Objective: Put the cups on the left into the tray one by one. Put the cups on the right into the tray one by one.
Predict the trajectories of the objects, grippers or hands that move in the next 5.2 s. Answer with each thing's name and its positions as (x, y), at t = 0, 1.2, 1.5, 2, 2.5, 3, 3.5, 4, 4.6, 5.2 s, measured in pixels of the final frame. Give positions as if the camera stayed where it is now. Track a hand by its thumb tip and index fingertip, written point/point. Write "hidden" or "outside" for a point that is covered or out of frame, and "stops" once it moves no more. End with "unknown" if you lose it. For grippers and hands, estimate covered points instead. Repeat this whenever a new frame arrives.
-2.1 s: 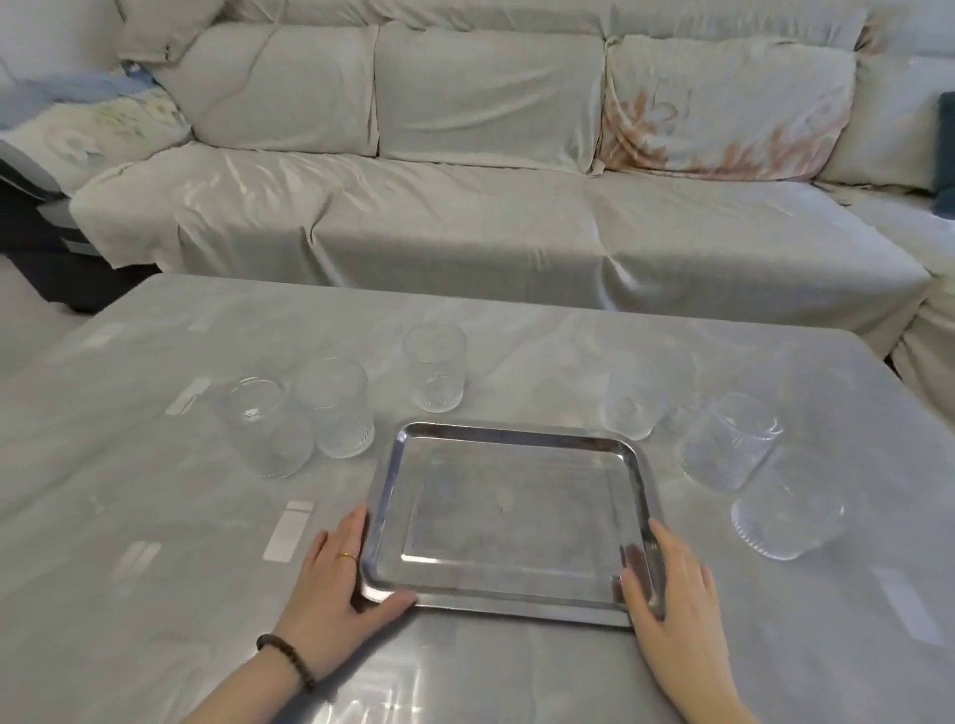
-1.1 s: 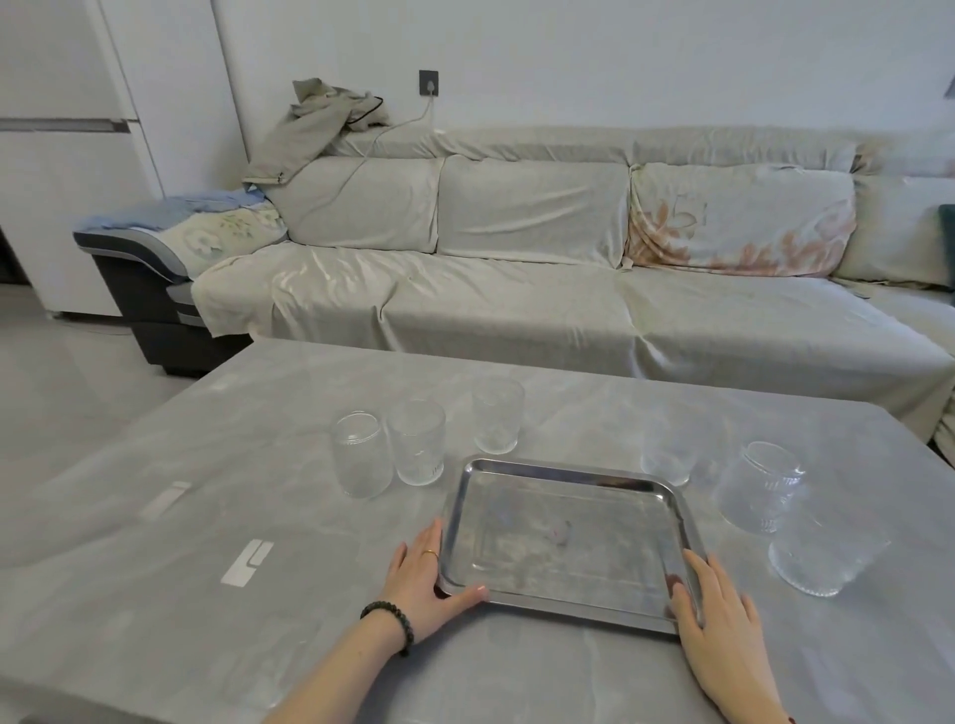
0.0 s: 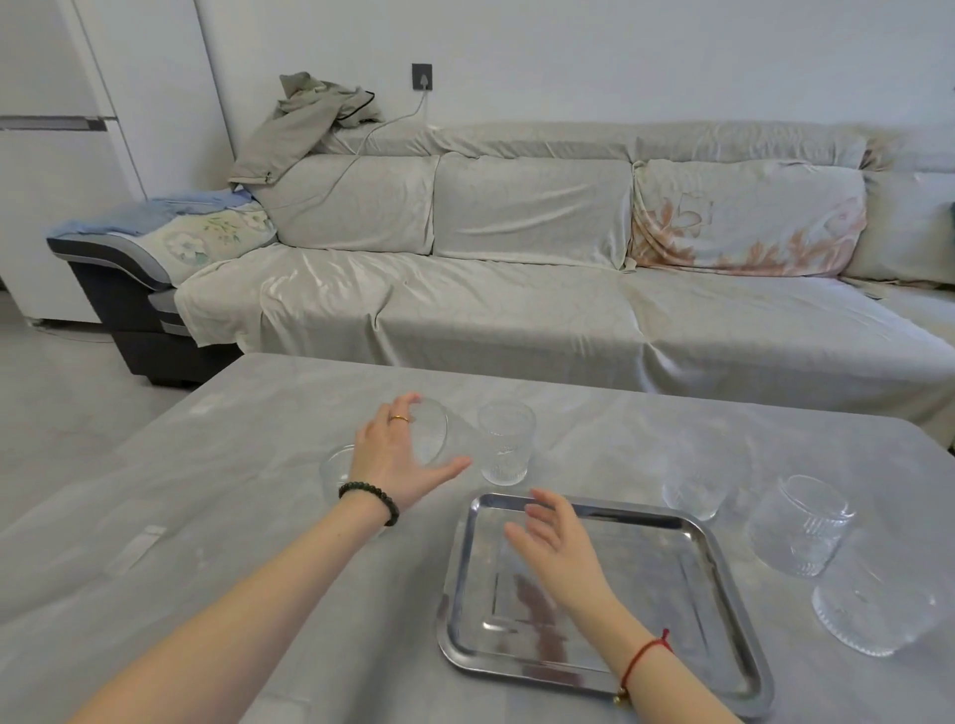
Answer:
clear ribbed glass cup: (418, 437) (517, 512) stops
clear ribbed glass cup: (343, 475) (343, 475) (343, 475) (343, 475) (352, 507) (576, 570) (598, 522) (592, 521) stops
left hand: (469, 455)/(421, 396) (500, 544)/(495, 488) (505, 553)/(489, 487) (394, 499)/(341, 448) (378, 489)/(331, 462) (612, 605)/(576, 509) (613, 545)/(567, 507) (615, 556)/(554, 509) (687, 627)/(627, 557) (734, 493)/(686, 450)
right hand: (502, 527)/(523, 488) (492, 553)/(529, 490) (492, 554)/(532, 494) (497, 554)/(547, 490) (531, 582)/(560, 513) (535, 629)/(566, 530) (562, 554)/(596, 499) (571, 553)/(594, 499) (691, 531)/(714, 497) (699, 495)/(725, 462)

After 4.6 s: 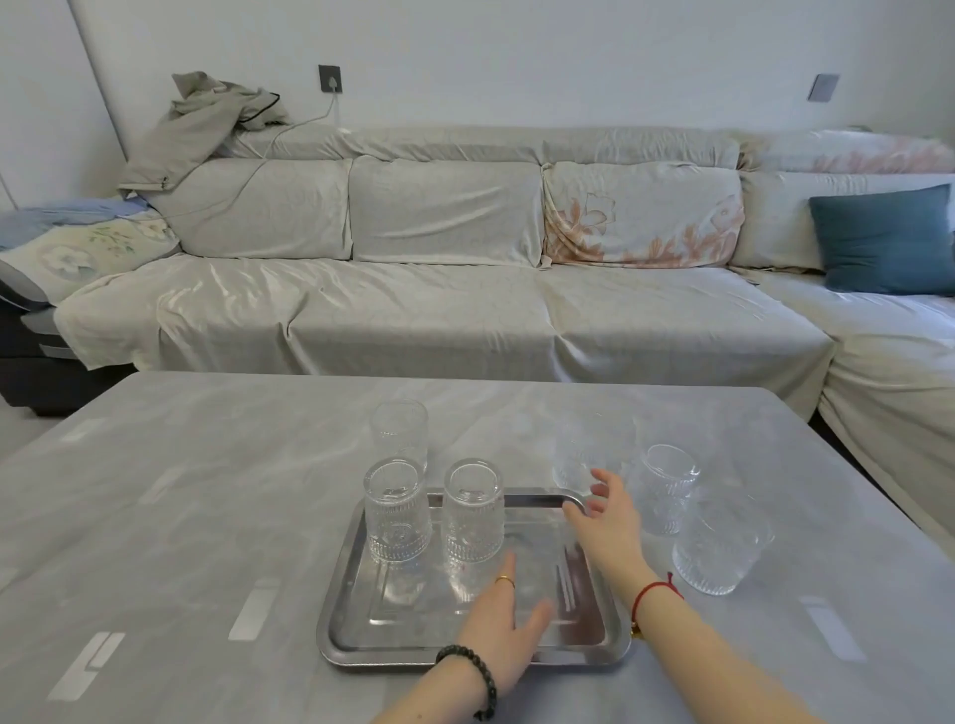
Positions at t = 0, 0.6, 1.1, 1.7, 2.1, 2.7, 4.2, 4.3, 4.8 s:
clear ribbed glass cup: (586, 455) (583, 448) (579, 434) (575, 486) (552, 503) stops
clear ribbed glass cup: (400, 434) (400, 434) (400, 434) (400, 434) (400, 434) (400, 434) (321, 457) (323, 496) (405, 558)
left hand: (551, 594)/(506, 537) (603, 466)/(567, 432) (615, 429)/(558, 421) (559, 513)/(534, 525) (564, 549)/(518, 479) (553, 544)/(525, 480) (261, 447)/(319, 454) (263, 490)/(336, 494) (365, 579)/(356, 535)
right hand: (563, 506)/(585, 472) (578, 472)/(601, 440) (562, 462)/(602, 414) (552, 497)/(604, 443) (518, 518)/(559, 453) (529, 528)/(568, 454) (420, 573)/(451, 511) (365, 591)/(405, 503) (361, 598)/(406, 517)

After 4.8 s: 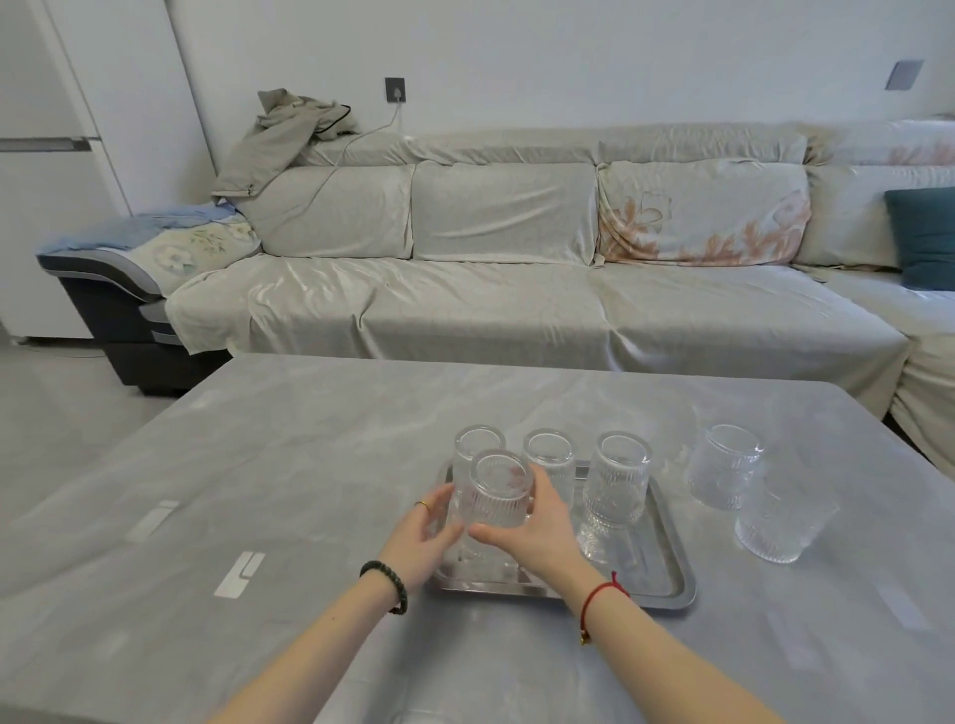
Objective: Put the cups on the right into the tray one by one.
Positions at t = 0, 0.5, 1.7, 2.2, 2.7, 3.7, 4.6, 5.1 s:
clear ribbed glass cup: (497, 505) (473, 522) stops
clear ribbed glass cup: (785, 518) (785, 518) (785, 518) (766, 500) (628, 516) (554, 527) stops
left hand: (462, 520)/(451, 486) (476, 559)/(467, 500) (777, 545)/(744, 484) (822, 528)/(744, 479) (600, 482)/(645, 533) (564, 547)/(517, 492) (656, 581)/(642, 523) (735, 477)/(706, 438)
right hand: (466, 529)/(502, 467) (450, 551)/(481, 496) (787, 511)/(849, 473) (737, 520)/(791, 478) (614, 548)/(656, 483) (526, 530)/(571, 468) (642, 535)/(659, 500) (728, 485)/(764, 451)

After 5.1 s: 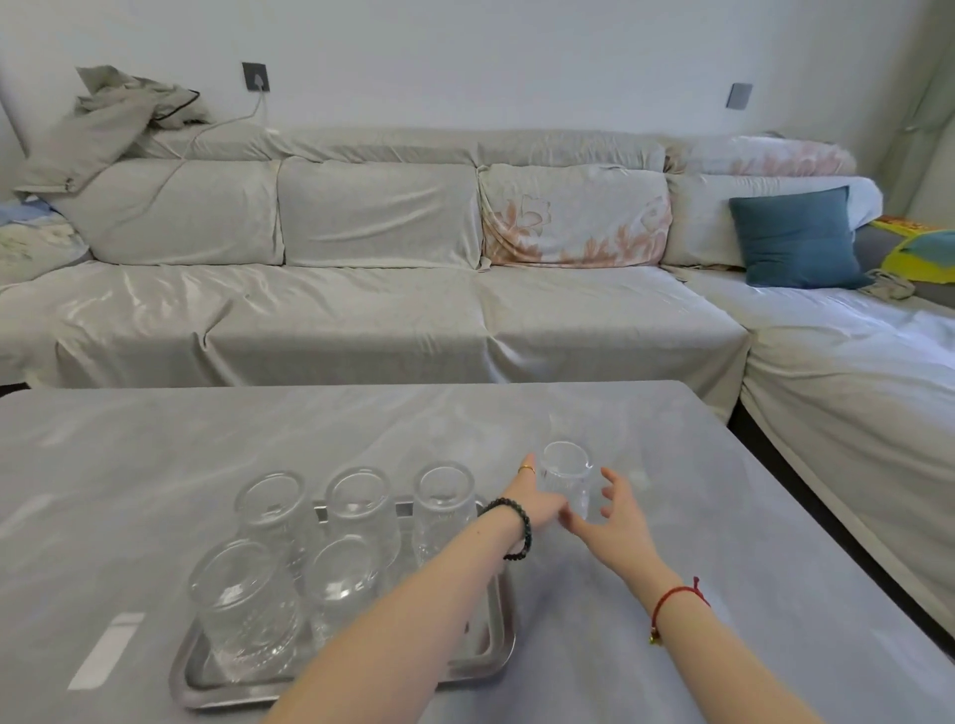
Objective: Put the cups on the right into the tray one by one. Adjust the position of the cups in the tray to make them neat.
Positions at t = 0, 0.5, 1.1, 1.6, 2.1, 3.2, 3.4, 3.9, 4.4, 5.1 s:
clear ribbed glass cup: (346, 593) (346, 593) (346, 593) (346, 593) (346, 593) (325, 612) (319, 614) (337, 607) (347, 596) (348, 596)
clear ribbed glass cup: (566, 479) (561, 489) (444, 581) (439, 598) (420, 611) (420, 611) (420, 611) (442, 594) stops
left hand: (562, 502)/(541, 458) (596, 506)/(546, 464) (461, 613)/(415, 552) (451, 636)/(405, 579) (227, 617)/(215, 589) (264, 630)/(228, 551) (254, 635)/(199, 552) (367, 651)/(299, 585) (365, 618)/(299, 579) (259, 491)/(234, 458)
right hand: (553, 513)/(593, 469) (543, 536)/(570, 470) (402, 619)/(457, 538) (404, 631)/(457, 547) (385, 594)/(422, 514) (314, 638)/(370, 555) (404, 618)/(428, 570) (410, 629)/(477, 552) (405, 623)/(476, 549) (445, 487)/(460, 462)

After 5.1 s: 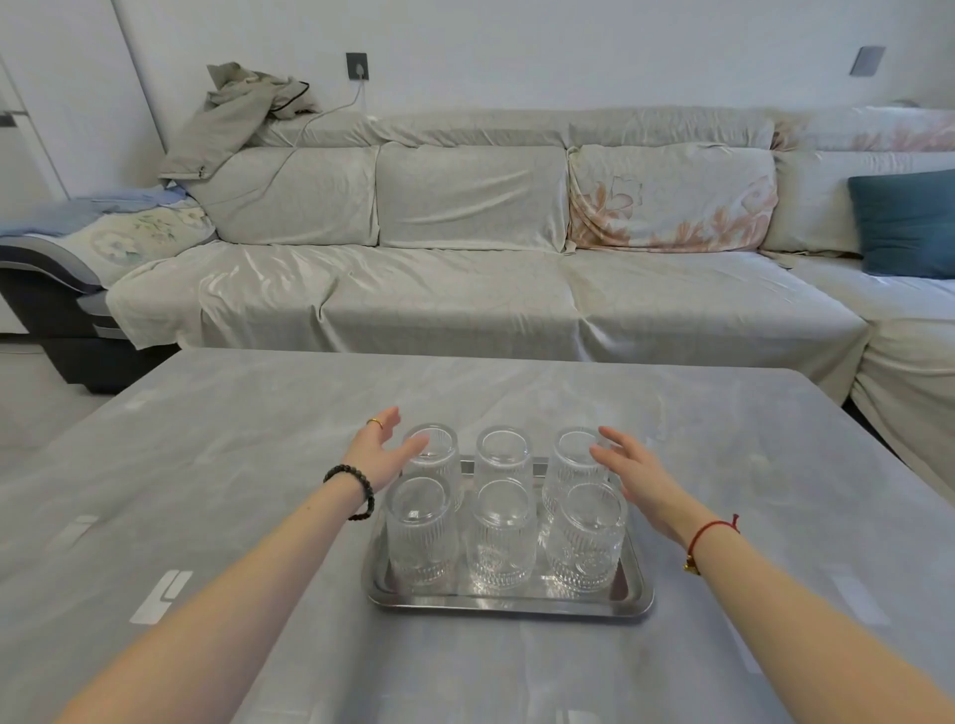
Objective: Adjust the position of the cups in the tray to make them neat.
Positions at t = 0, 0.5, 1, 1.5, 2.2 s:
left hand: (427, 436)/(398, 408) (450, 457)/(427, 432) (442, 458)/(427, 438) (411, 459)/(388, 446) (439, 554)/(407, 496)
right hand: (587, 447)/(593, 427) (578, 458)/(587, 435) (561, 450)/(581, 423) (595, 471)/(620, 434) (557, 564)/(599, 488)

